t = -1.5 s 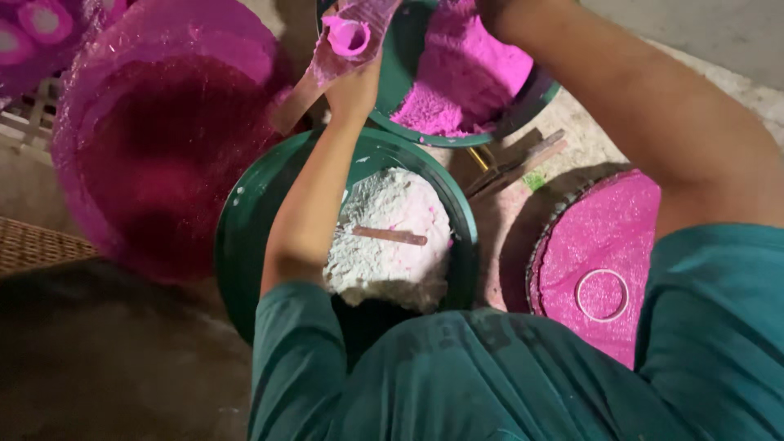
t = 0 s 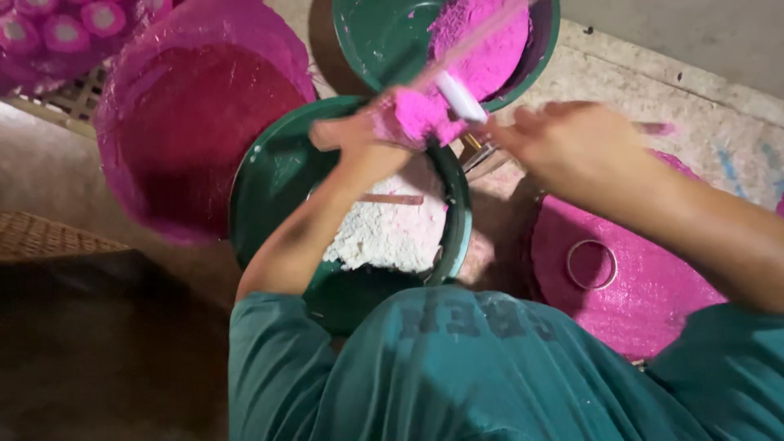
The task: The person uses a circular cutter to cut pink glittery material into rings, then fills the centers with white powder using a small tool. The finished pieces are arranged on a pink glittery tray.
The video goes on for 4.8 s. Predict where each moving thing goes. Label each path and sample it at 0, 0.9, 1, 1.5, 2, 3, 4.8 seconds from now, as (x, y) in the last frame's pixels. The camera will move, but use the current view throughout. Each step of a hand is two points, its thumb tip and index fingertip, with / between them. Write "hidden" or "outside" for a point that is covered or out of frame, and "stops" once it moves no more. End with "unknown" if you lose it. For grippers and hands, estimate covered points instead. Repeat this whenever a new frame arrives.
wooden dough press with brass cylinder and white plunger: (414, 100) (379, 78) (382, 83) (399, 108) (395, 121) (370, 98) (217, 123)
long wooden-handled spatula coated in pink dough: (492, 129) (461, 165) (486, 154) (528, 149) (536, 160) (533, 148) (457, 185)
left hand: (421, 117)/(416, 89) (414, 90)/(389, 45) (424, 96)/(400, 46) (417, 117)/(381, 53) (427, 151)/(424, 125) (396, 120)/(395, 97) (297, 102)/(291, 114)
right hand: (528, 149)/(496, 121) (484, 184)/(468, 147) (494, 177)/(481, 142) (531, 155)/(506, 134) (570, 181)/(540, 155) (541, 167)/(526, 134) (458, 187)/(462, 179)

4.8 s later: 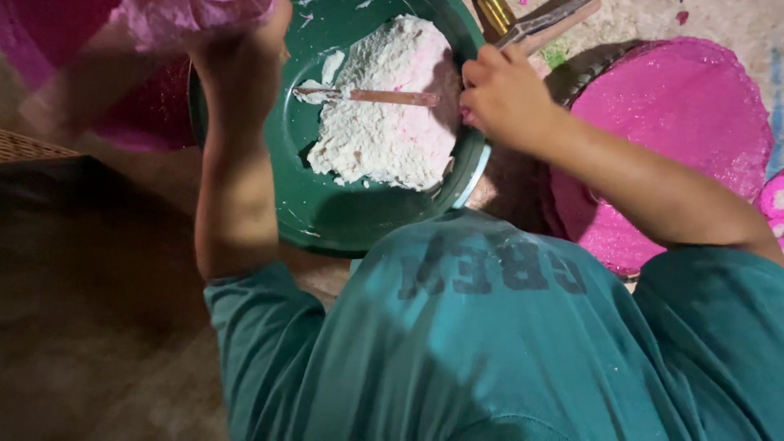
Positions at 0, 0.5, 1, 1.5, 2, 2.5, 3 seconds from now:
wooden dough press with brass cylinder and white plunger: (178, 25) (219, 18) (516, 52) (666, 219) (748, 224) outside (718, 252)
thin white ring: (655, 226) (655, 226) (655, 226) (655, 226) (639, 194) (633, 184) (669, 213)
left hand: outside/(271, 15) (287, 26)/(271, 15) (453, 124)/(465, 120) (607, 223)/(622, 182) (668, 228)/(674, 205) (593, 167)/(589, 149) (632, 156)/(688, 141)

